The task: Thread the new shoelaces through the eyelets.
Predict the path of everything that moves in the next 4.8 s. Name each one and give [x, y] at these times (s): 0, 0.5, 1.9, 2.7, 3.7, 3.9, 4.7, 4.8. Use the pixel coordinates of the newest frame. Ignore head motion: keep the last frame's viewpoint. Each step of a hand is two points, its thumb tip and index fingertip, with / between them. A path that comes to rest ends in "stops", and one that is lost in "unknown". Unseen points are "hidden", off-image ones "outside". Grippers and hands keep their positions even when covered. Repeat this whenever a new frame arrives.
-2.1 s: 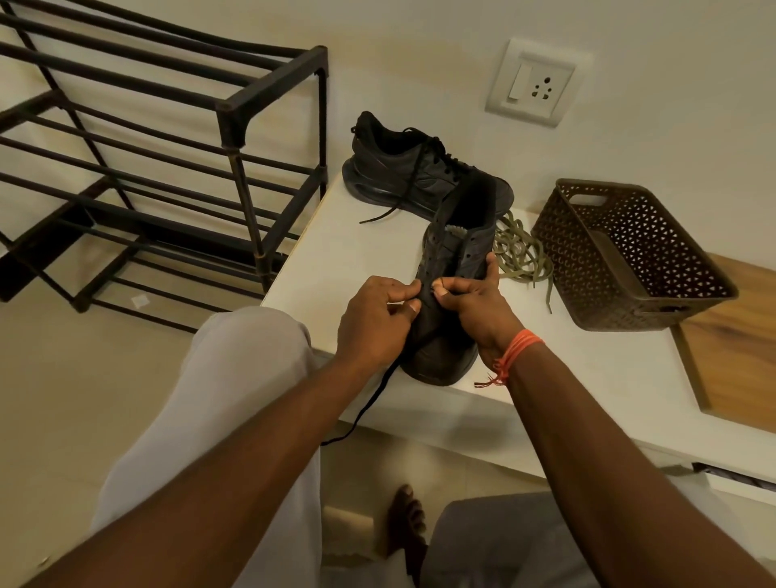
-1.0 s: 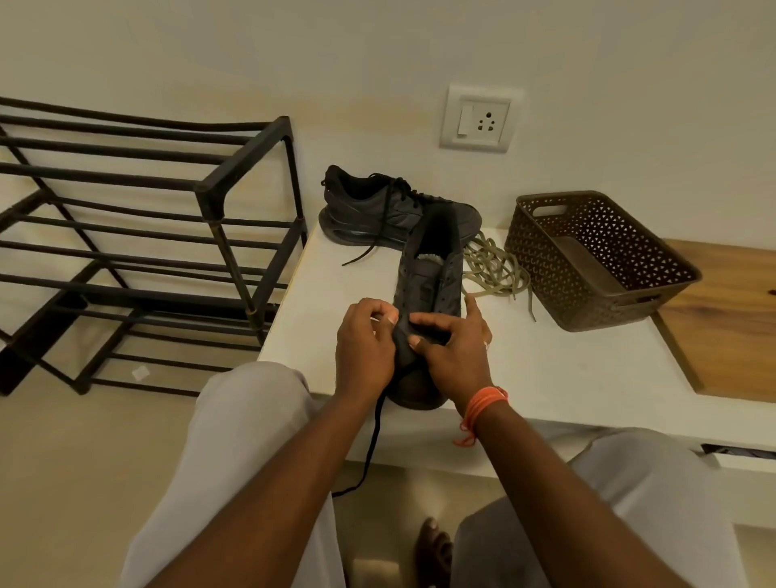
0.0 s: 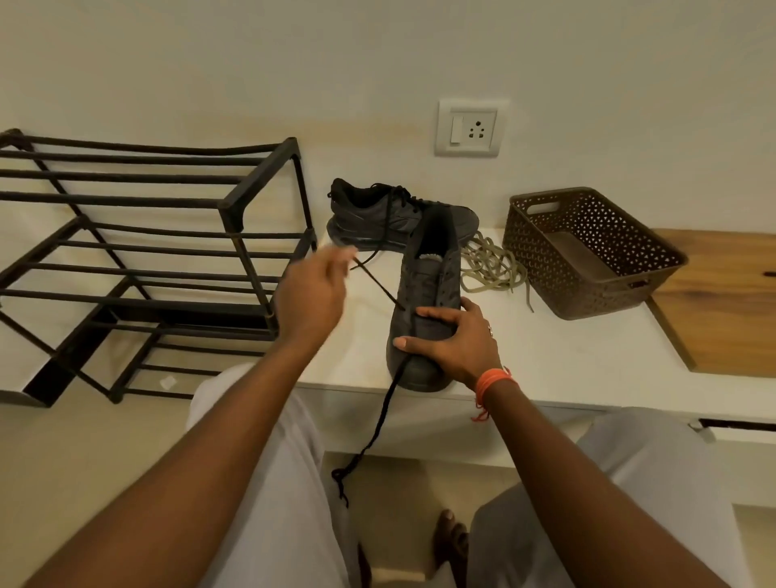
black shoelace: [394, 382] [397, 379] [402, 315] [444, 317] [420, 303] [398, 306] [423, 322] [417, 318]
left hand: [342, 246]/[343, 263] [421, 307]/[399, 324] [379, 326]/[375, 297] [407, 309]/[406, 297] [313, 271]/[338, 277] [322, 262]/[327, 268] [409, 304]/[400, 316] [384, 293]/[389, 301]
right hand: [393, 340]/[416, 309] [395, 337]/[412, 310] [411, 325]/[433, 312] [482, 318]/[475, 328] [517, 322]/[513, 346] [517, 320]/[512, 338] [424, 350]/[460, 310] [430, 345]/[465, 308]

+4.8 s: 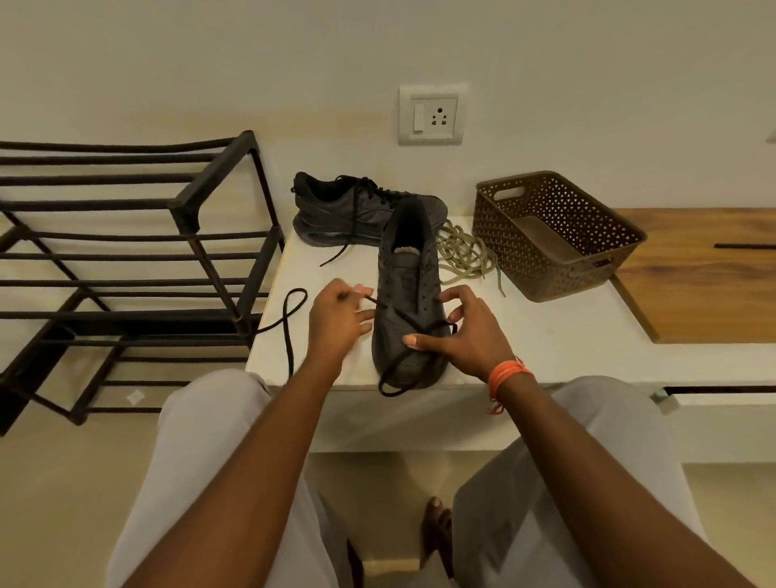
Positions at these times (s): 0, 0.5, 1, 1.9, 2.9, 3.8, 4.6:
black shoelace: [390, 310] [418, 317] [364, 294] [313, 313] [314, 309] [328, 303] [324, 317]
left hand: [355, 288]/[361, 295] [412, 262]/[388, 231] [370, 198]/[368, 205] [421, 294]/[423, 282] [408, 299]/[404, 292] [428, 311]/[434, 303] [424, 304]/[426, 298]
right hand: [405, 336]/[438, 297] [445, 289]/[458, 298] [504, 208]/[504, 238] [425, 290]/[425, 288] [419, 314]/[442, 306] [447, 317]/[450, 305] [443, 315]/[443, 300]

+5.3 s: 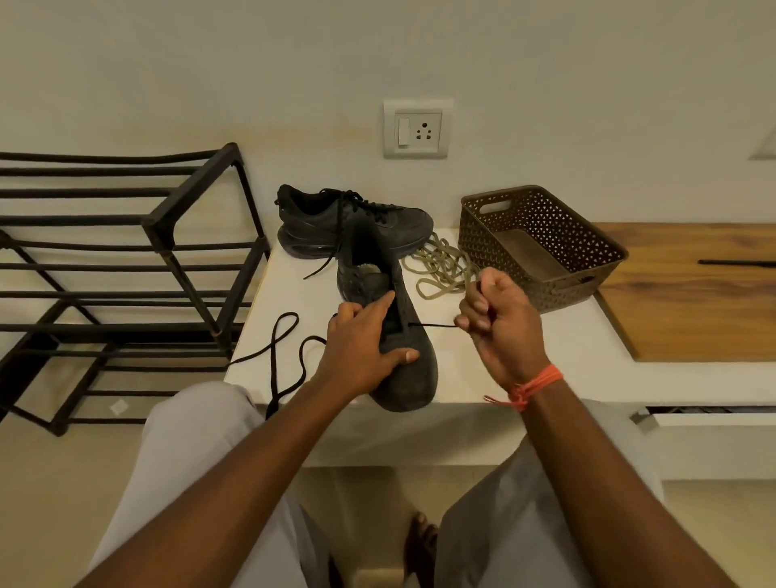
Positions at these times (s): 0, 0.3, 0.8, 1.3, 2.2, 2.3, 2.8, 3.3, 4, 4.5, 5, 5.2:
black shoelace: [418, 325] [427, 327] [415, 324] [409, 326] [383, 324] [376, 324] [368, 319] [370, 313] [365, 315] [338, 298] [327, 294] [340, 306]
left hand: [417, 348]/[390, 286] [407, 347]/[381, 280] [393, 345]/[338, 300] [386, 341]/[349, 299] [373, 312]/[369, 310] [365, 311]/[366, 309] [373, 318]/[349, 315] [363, 309]/[353, 310] [358, 305]/[353, 309] [255, 261]/[261, 258] [215, 239]/[226, 247] [307, 280]/[299, 260]
right hand: [477, 280]/[475, 290] [554, 368]/[555, 350] [486, 338]/[496, 345] [443, 332]/[448, 346] [399, 322]/[412, 330] [384, 323]/[389, 324] [384, 307]/[381, 302] [383, 306]/[378, 306] [368, 312]/[366, 306] [371, 319]/[373, 296] [363, 332]/[377, 299] [365, 332]/[379, 299]

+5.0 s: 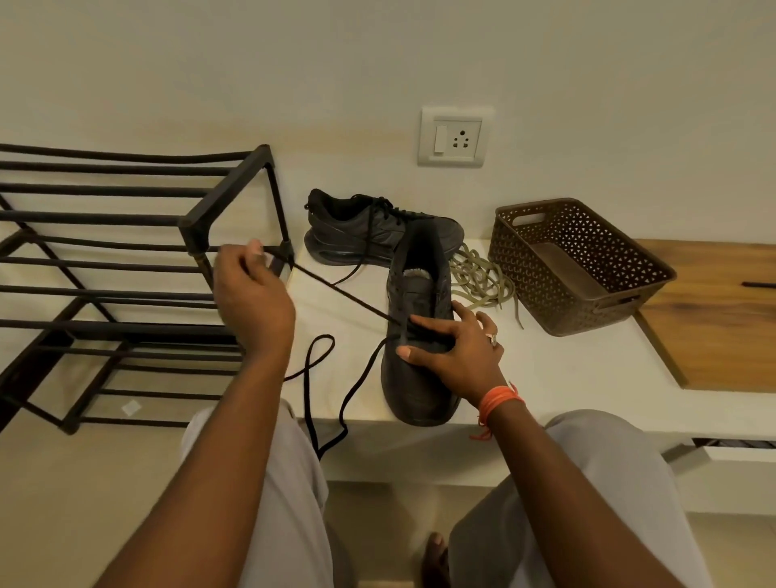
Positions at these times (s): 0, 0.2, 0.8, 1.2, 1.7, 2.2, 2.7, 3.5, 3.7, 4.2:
dark grey sneaker: [420, 320] [420, 319] [424, 319] [423, 322] [437, 321] stops
black shoelace: [364, 306] [374, 318] [376, 317] [381, 318] [333, 360] [415, 330] [412, 320] [420, 342] [378, 340] [419, 333]
left hand: [254, 244]/[262, 253] [342, 290]/[333, 268] [324, 288]/[307, 262] [375, 316]/[361, 303] [434, 344]/[434, 300] [360, 301]/[337, 292] [374, 294]/[374, 302] [394, 327]/[392, 318] [454, 354]/[458, 325] [410, 309]/[411, 307]
right hand: [400, 347]/[413, 312] [401, 347]/[414, 312] [403, 349]/[420, 310] [403, 350]/[422, 310] [412, 414]/[411, 347] [486, 310]/[483, 322] [457, 323]/[455, 327] [472, 346]/[453, 335] [444, 349]/[455, 341] [450, 344]/[464, 334]

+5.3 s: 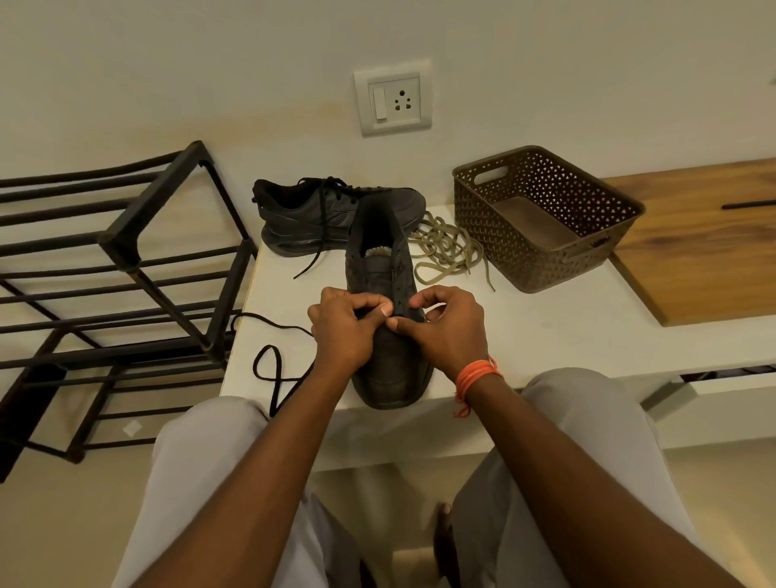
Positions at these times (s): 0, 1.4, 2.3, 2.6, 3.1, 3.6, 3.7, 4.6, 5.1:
dark grey sneaker: [386, 295] [391, 293] [388, 298] [378, 300] [364, 305] [375, 303] [376, 303] [370, 305] [366, 299]
black shoelace: [285, 358] [279, 349] [413, 301] [418, 303] [420, 305] [416, 300] [417, 301] [412, 300] [375, 306]
left hand: [391, 302]/[392, 296] [388, 298]/[382, 289] [394, 304]/[381, 278] [396, 312]/[375, 271] [393, 324]/[365, 270] [394, 332]/[362, 269] [394, 333]/[363, 270] [384, 315]/[354, 258] [361, 305]/[345, 301]
right hand: [387, 316]/[412, 304] [396, 313]/[409, 302] [472, 245]/[469, 253] [485, 325]/[499, 326] [533, 326]/[540, 319] [476, 291]/[486, 295] [501, 300]/[514, 299] [448, 295]/[459, 281] [385, 300]/[387, 279]

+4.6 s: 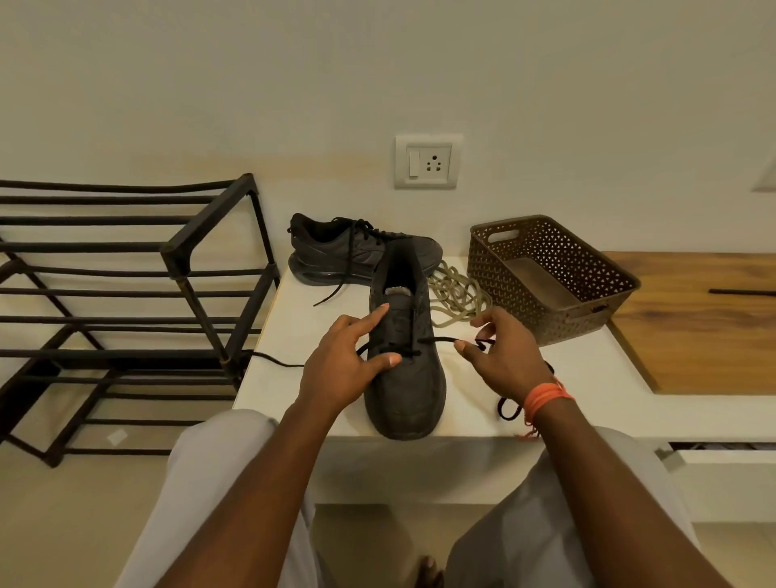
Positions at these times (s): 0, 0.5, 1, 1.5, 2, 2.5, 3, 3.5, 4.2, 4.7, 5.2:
black shoelace: [427, 341] [393, 341] [485, 342] [485, 338] [480, 334] [484, 337] [376, 324] [367, 342] [364, 324] [373, 343] [361, 328]
left hand: [401, 351]/[380, 296] [380, 339]/[365, 334] [386, 326]/[373, 326] [380, 326]/[373, 323] [378, 319]/[373, 324] [371, 324]/[369, 324] [353, 311]/[352, 314] [373, 315]/[360, 333] [261, 280]/[268, 292] [374, 325]/[367, 315] [336, 310]/[314, 292]
right hand: [461, 340]/[472, 329] [405, 337]/[410, 318] [396, 330]/[397, 317] [388, 328]/[390, 317] [397, 338]/[394, 302] [391, 334]/[395, 329] [387, 333]/[387, 321] [387, 338]/[396, 315] [390, 351]/[403, 313] [392, 353]/[404, 311] [398, 355]/[404, 312]

